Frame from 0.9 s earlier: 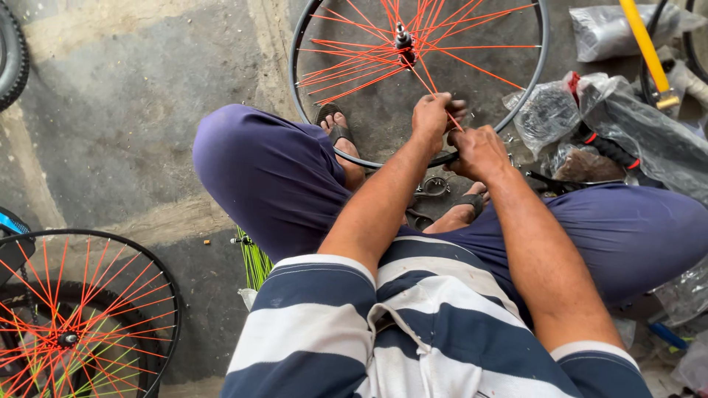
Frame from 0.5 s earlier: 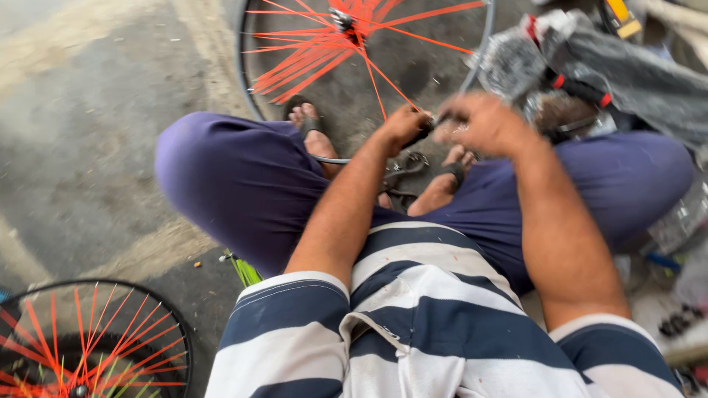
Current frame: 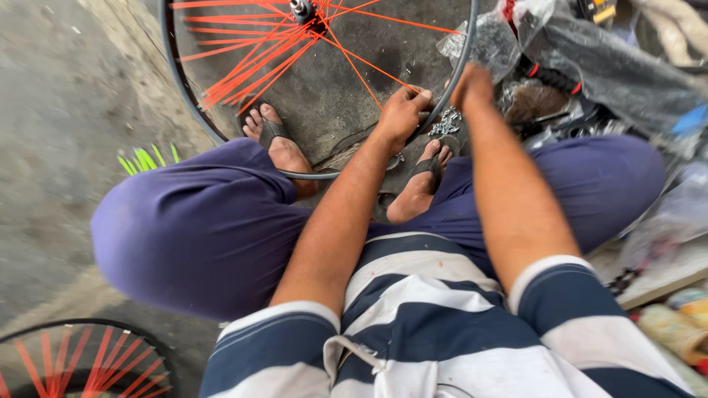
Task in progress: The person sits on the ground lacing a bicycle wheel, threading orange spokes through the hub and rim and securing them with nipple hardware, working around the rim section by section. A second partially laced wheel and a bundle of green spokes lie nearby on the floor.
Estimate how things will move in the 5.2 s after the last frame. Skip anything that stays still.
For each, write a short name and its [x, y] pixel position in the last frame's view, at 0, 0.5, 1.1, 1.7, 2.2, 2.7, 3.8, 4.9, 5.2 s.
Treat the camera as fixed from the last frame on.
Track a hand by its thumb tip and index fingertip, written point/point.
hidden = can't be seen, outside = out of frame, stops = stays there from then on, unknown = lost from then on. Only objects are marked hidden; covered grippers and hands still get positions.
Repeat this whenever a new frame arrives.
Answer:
bicycle wheel with orange spokes: [315, 22] [330, 42] [336, 53] [328, 35] [325, 31] [325, 35] [311, 3] [309, 14] [307, 14]
left hand: [429, 93]/[430, 97] [448, 96]/[450, 101] [462, 81]/[463, 87] [457, 74]/[458, 82] [453, 75]/[455, 82] [453, 75]/[455, 82] [445, 63]/[443, 70] [427, 82]/[420, 76] [434, 78]/[433, 72]
right hand: [445, 74]/[453, 73] [449, 67]/[454, 76] [495, 70]/[496, 67] [470, 94]/[488, 80] [461, 94]/[479, 83] [459, 92]/[476, 85] [444, 79]/[445, 72] [435, 87]/[437, 83] [444, 79]/[443, 74]

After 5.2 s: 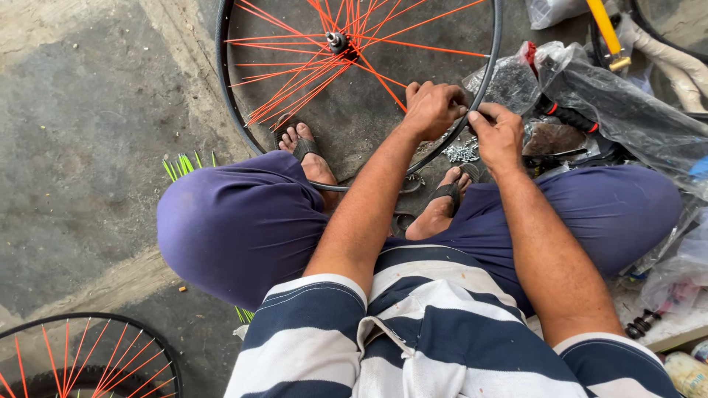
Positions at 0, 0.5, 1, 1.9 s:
bicycle wheel with orange spokes: [352, 50] [361, 34] [362, 34] [369, 40]
left hand: [463, 112]/[462, 107] [470, 60]/[459, 48] outside outside
right hand: [472, 113]/[471, 109] [473, 104]/[477, 98] [487, 99]/[489, 98] [481, 109]/[490, 104]

